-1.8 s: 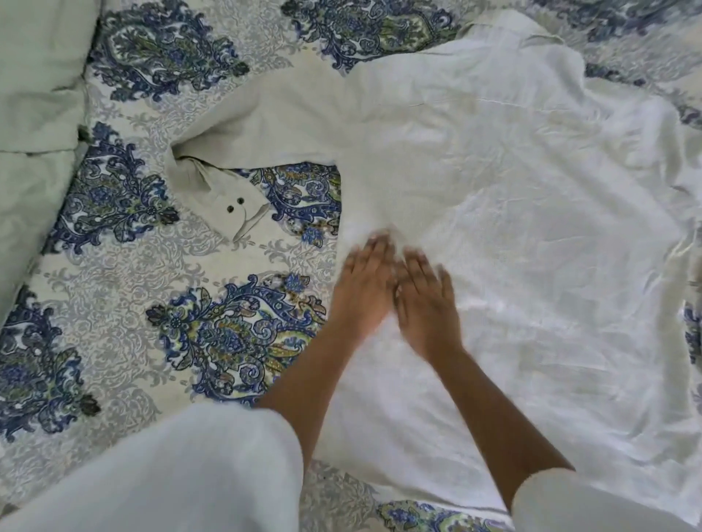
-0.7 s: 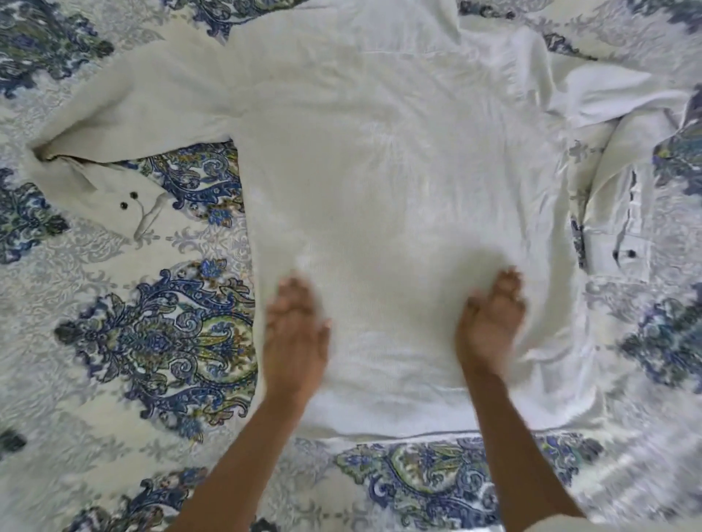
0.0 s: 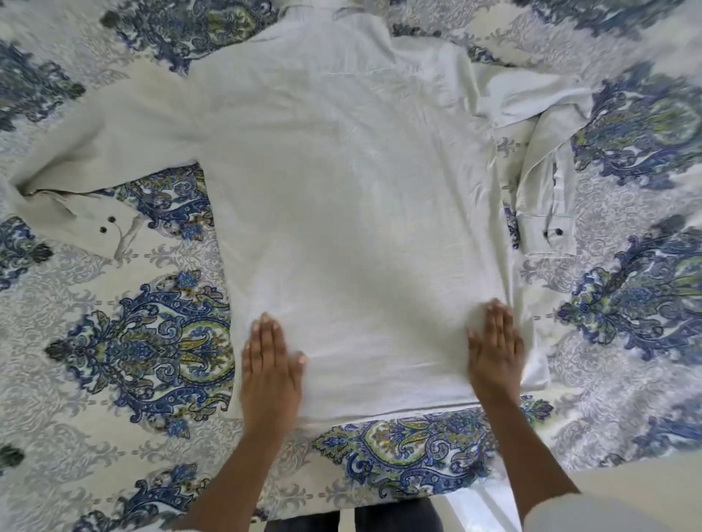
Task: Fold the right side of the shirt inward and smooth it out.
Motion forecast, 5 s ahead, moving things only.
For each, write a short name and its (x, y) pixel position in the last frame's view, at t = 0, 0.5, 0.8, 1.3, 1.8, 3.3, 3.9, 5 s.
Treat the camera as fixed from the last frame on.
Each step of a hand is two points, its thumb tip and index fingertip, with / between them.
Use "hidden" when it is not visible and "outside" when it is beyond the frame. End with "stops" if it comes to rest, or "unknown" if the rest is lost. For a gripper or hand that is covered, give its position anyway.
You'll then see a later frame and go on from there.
white long-sleeved shirt: (360, 214) (361, 208) (369, 197) (402, 148) (415, 124) (386, 159) (471, 114) (385, 149)
left hand: (296, 352)/(265, 323) (416, 310)/(403, 290) (516, 205)/(505, 197) (501, 109)/(497, 98) (537, 55)/(538, 57) (432, 35)/(437, 31) (576, 45)/(561, 52) (517, 128)/(512, 119)
right hand: (476, 323)/(500, 307) (525, 279)/(515, 268) (560, 223)/(564, 226) outside outside (628, 45)/(630, 31) outside (613, 97)/(632, 77)

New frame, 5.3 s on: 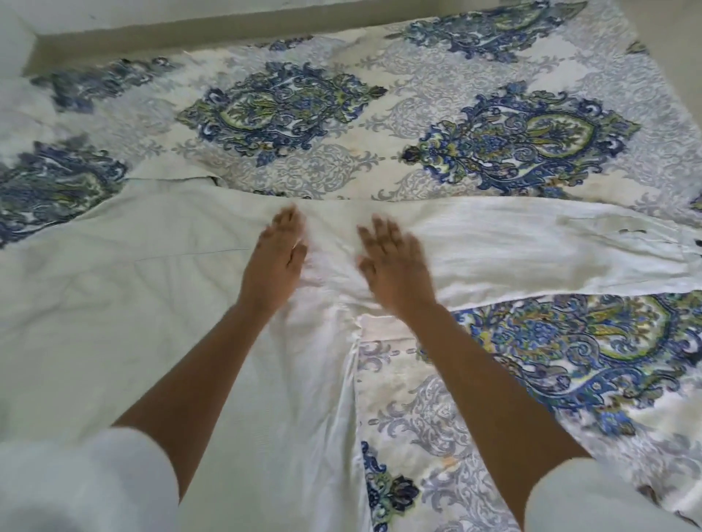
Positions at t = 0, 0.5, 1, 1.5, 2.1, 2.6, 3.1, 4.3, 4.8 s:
white long-sleeved shirt: (181, 384) (181, 384) (181, 384) (181, 384) (181, 384) (317, 310) (317, 303) (218, 353) (208, 350)
left hand: (305, 240)/(295, 215) (266, 238)/(250, 202) (257, 243)/(244, 210) (381, 241)/(371, 205) (505, 250)/(498, 210) (567, 260)/(566, 219) (566, 274)/(567, 221) (494, 294)/(483, 292) (501, 314)/(495, 309)
right hand: (366, 255)/(366, 221) (301, 239)/(295, 210) (312, 201)/(318, 174) (400, 241)/(404, 210) (581, 242)/(593, 213) (698, 238)/(699, 256) outside (621, 308)/(611, 295) (615, 310)/(595, 305)

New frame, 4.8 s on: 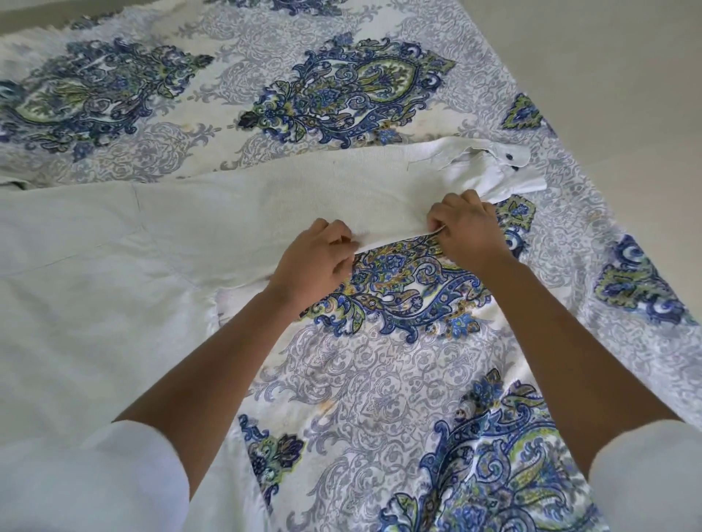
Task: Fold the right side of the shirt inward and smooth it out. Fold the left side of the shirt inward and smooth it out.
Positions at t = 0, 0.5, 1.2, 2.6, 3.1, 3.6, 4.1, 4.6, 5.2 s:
white long-sleeved shirt: (60, 378) (60, 420) (60, 420) (60, 420) (60, 420) (60, 409) (66, 401) (77, 394) (93, 423)
left hand: (351, 257)/(353, 254) (255, 256)/(252, 227) (197, 236)/(180, 202) outside/(123, 489) outside outside outside outside outside
right hand: (451, 228)/(437, 229) (376, 185)/(383, 153) (211, 226)/(203, 191) (220, 497)/(236, 440) outside outside outside outside outside

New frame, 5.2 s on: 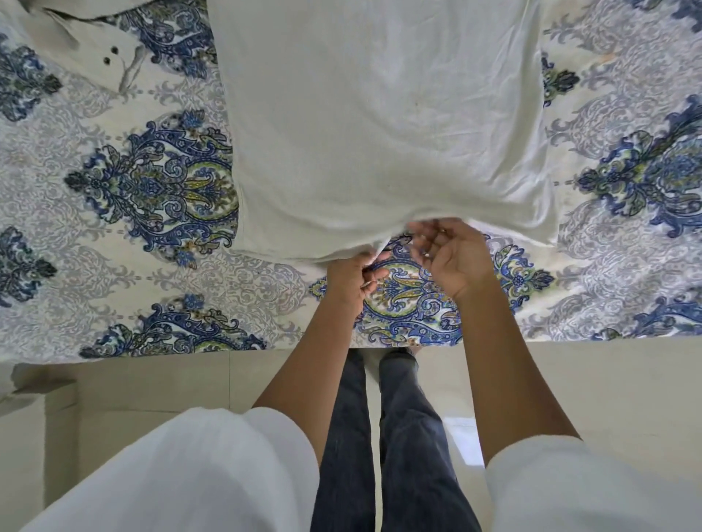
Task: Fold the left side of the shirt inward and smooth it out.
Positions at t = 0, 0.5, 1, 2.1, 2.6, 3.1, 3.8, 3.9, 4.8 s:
white long-sleeved shirt: (378, 60) (375, 59) (374, 60) (359, 64) (362, 49) (370, 49) (365, 46) (364, 49) (381, 58)
left hand: (375, 254)/(378, 250) (375, 260)/(376, 257) (370, 226)/(377, 191) (418, 255)/(416, 254) (413, 256)/(418, 256) (418, 270)/(420, 264) (360, 223)/(364, 213) (364, 227)/(371, 217) (375, 255)/(374, 253)
right hand: (433, 223)/(425, 223) (426, 232)/(414, 227) (430, 228)/(423, 225) (524, 233)/(543, 235) (561, 249)/(561, 235) (561, 257)/(566, 244) (550, 252)/(547, 244) (557, 252)/(553, 243) (416, 254)/(418, 261)

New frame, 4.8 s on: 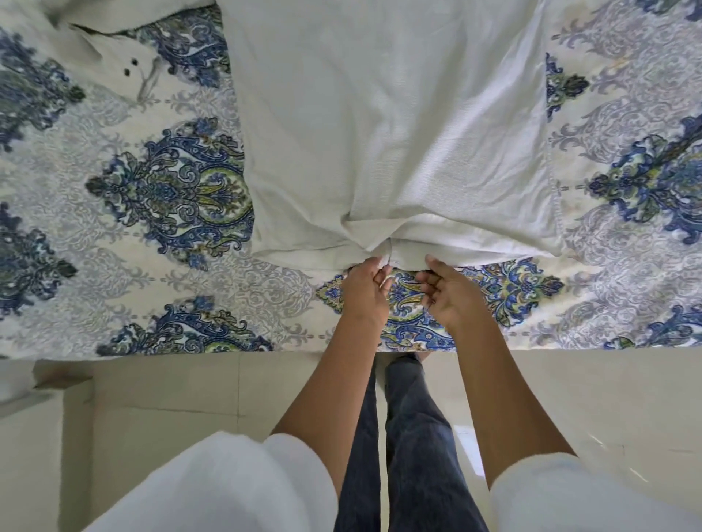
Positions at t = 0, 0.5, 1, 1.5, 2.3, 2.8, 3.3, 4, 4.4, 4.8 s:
white long-sleeved shirt: (389, 66) (387, 69) (378, 38) (380, 40) (394, 48) (382, 45) stops
left hand: (381, 260)/(379, 257) (388, 272)/(388, 276) (415, 247)/(437, 213) (440, 269)/(462, 251) (265, 251)/(260, 237) (255, 259)/(247, 243) (241, 267)/(239, 262) (313, 205)/(291, 170) (369, 240)/(362, 203) (386, 200)/(379, 165)
right hand: (422, 259)/(424, 265) (405, 273)/(406, 283) (526, 259)/(533, 242) (576, 263)/(571, 251) (378, 270)/(365, 245) (363, 270)/(347, 261) (374, 297)/(357, 279) (385, 211)/(394, 186) (480, 193)/(489, 175) (422, 186)/(421, 160)

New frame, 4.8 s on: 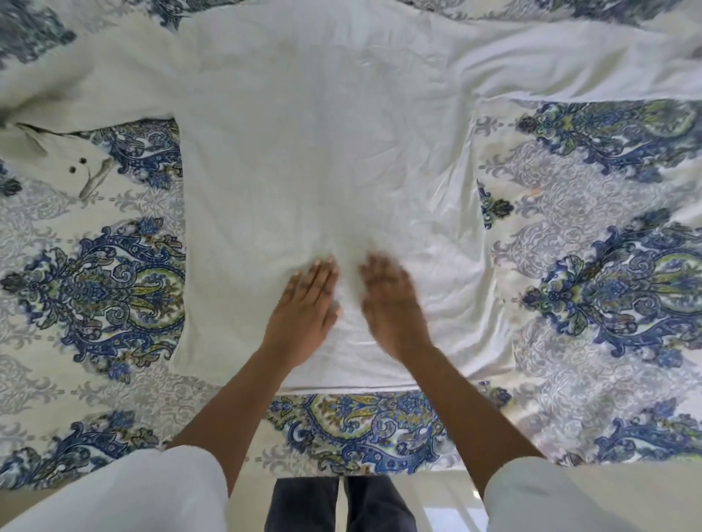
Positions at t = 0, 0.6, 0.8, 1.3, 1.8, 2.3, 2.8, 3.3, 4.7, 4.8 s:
white long-sleeved shirt: (329, 165) (329, 165) (329, 165) (329, 165) (329, 165) (329, 165) (329, 165) (329, 165) (211, 115) (215, 118)
left hand: (333, 306)/(327, 270) (293, 183)/(294, 154) (273, 138)/(260, 107) (288, 95)/(278, 65) (287, 52)/(290, 28) (279, 90)/(276, 67) (223, 168)/(202, 144) (230, 196)/(230, 195) outside outside
right hand: (368, 296)/(368, 267) (359, 189)/(352, 167) (397, 126)/(411, 104) (359, 79)/(362, 62) (333, 35)/(331, 16) (315, 99)/(313, 82) (357, 152)/(366, 136) (314, 183)/(326, 171) (133, 121)/(136, 120) (134, 120)/(133, 119)

